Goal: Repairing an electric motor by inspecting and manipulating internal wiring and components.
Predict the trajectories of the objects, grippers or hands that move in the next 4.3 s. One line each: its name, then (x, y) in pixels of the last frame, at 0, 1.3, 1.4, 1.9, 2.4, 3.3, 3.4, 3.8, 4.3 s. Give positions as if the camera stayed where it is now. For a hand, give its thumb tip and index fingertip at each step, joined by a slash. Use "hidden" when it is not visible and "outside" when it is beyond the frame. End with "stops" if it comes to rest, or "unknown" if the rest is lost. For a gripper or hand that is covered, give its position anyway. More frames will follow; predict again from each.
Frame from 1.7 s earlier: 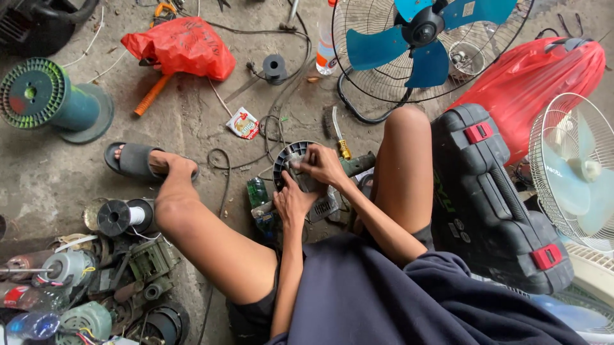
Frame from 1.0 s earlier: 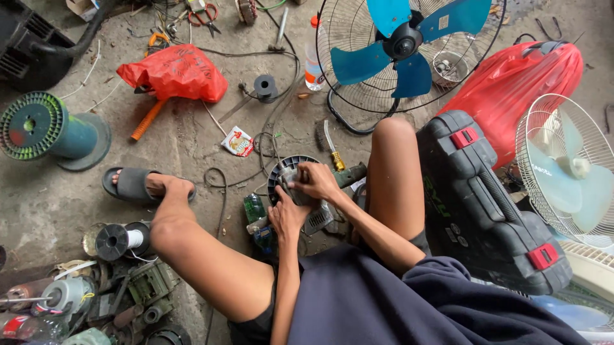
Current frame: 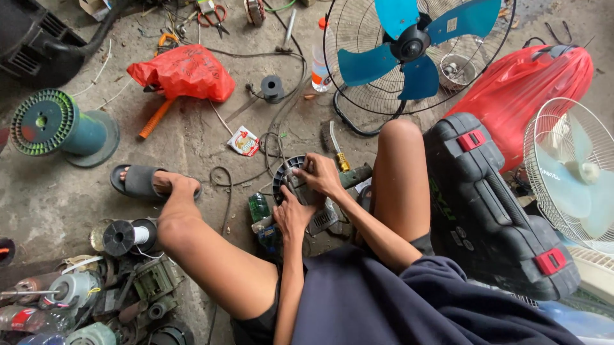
right hand: (295, 173)/(305, 171) (293, 178)/(304, 173) (294, 183)/(305, 177) (293, 185)/(304, 178) (293, 174)/(304, 170) (289, 185)/(300, 178) (289, 176)/(300, 172) stops

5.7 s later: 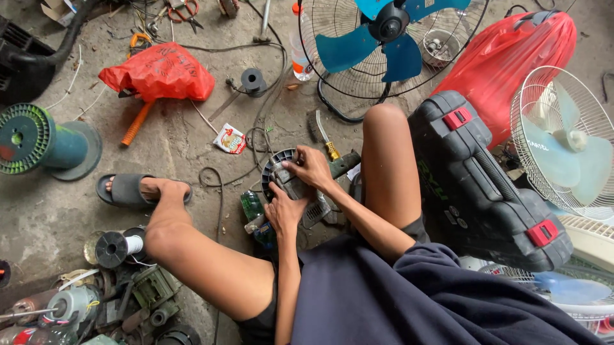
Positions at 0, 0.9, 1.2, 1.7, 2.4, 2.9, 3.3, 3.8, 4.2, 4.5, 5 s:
grey metal power tool motor with side handles: (300, 191) (301, 188) (301, 187) (299, 189) (300, 189) (302, 186) (297, 182) (296, 177) (297, 183) stops
small piece of sandpaper: (290, 163) (288, 161) (291, 155) (306, 152) (307, 152) (305, 151) (304, 146) (297, 157) stops
left hand: (310, 193)/(271, 184) (310, 188)/(272, 181) (309, 189)/(273, 181) (319, 183)/(305, 169) (302, 177)/(290, 165) (294, 174)/(291, 173) (267, 179)/(266, 179) (317, 182)/(269, 176) (310, 180)/(274, 174) (310, 184)/(275, 178) (304, 184)/(275, 175)
right hand: (284, 165)/(297, 161) (282, 165)/(293, 162) (284, 160)/(294, 157) (296, 152)/(304, 155) (298, 151)/(306, 153) (295, 153)/(301, 151) (298, 149)/(300, 149) (288, 163)/(297, 160) (286, 160)/(298, 159) (286, 159)/(298, 158) (287, 164)/(300, 163)

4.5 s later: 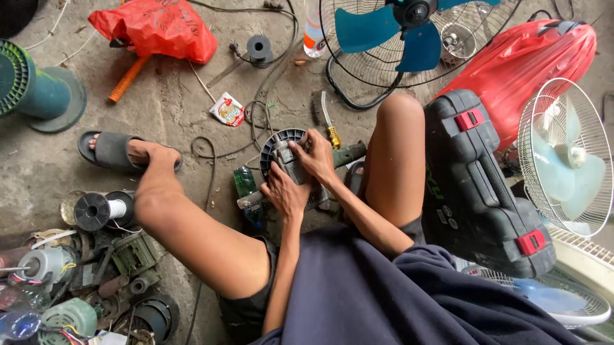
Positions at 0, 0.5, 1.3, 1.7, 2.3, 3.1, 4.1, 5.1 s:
small piece of sandpaper: (299, 143) (299, 147) (298, 156) (302, 150) (300, 153) (294, 151) (297, 147) (291, 151)
right hand: (290, 144)/(302, 145) (290, 149)/(303, 150) (291, 159)/(302, 160) (293, 154)/(302, 152) (294, 158)/(300, 153) (291, 153)/(304, 150) (291, 151)/(301, 148) (282, 154)/(306, 155)

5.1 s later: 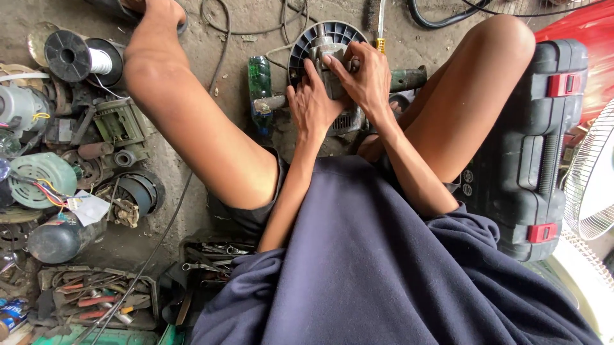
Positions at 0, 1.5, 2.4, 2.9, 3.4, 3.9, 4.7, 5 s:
small piece of sandpaper: (337, 58) (337, 55) (342, 55) (344, 55) (345, 53) (349, 56) (367, 45) (365, 46)
left hand: (346, 93)/(303, 60) (354, 92)/(304, 58) (351, 99)/(305, 65) (351, 100)/(309, 65) (352, 100)/(308, 65) (350, 96)/(305, 61) (364, 92)/(304, 66) (360, 91)/(306, 63)
right hand: (325, 58)/(352, 69) (322, 52)/(346, 62) (331, 53)/(349, 62) (334, 57)/(350, 63) (335, 53)/(349, 60) (338, 55)/(349, 41) (356, 45)/(362, 54) (354, 62)/(365, 52)

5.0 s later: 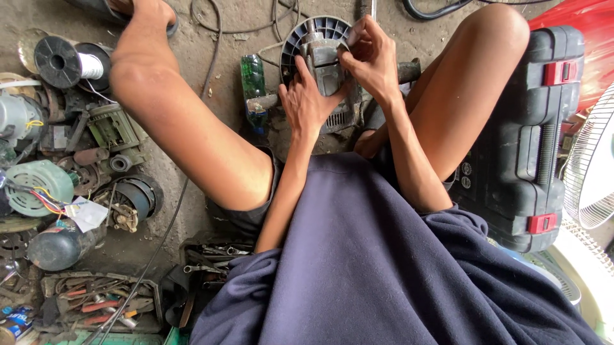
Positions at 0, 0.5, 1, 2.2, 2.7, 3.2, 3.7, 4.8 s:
small piece of sandpaper: (353, 38) (348, 42) (351, 37) (348, 39) (352, 35) (346, 49) (345, 44) (346, 43)
right hand: (343, 55)/(354, 44) (333, 51)/(342, 46) (339, 43)/(344, 35) (335, 47)/(342, 40) (340, 43)/(346, 33) (332, 53)/(349, 59) (327, 47)/(347, 52) (329, 42)/(350, 51)

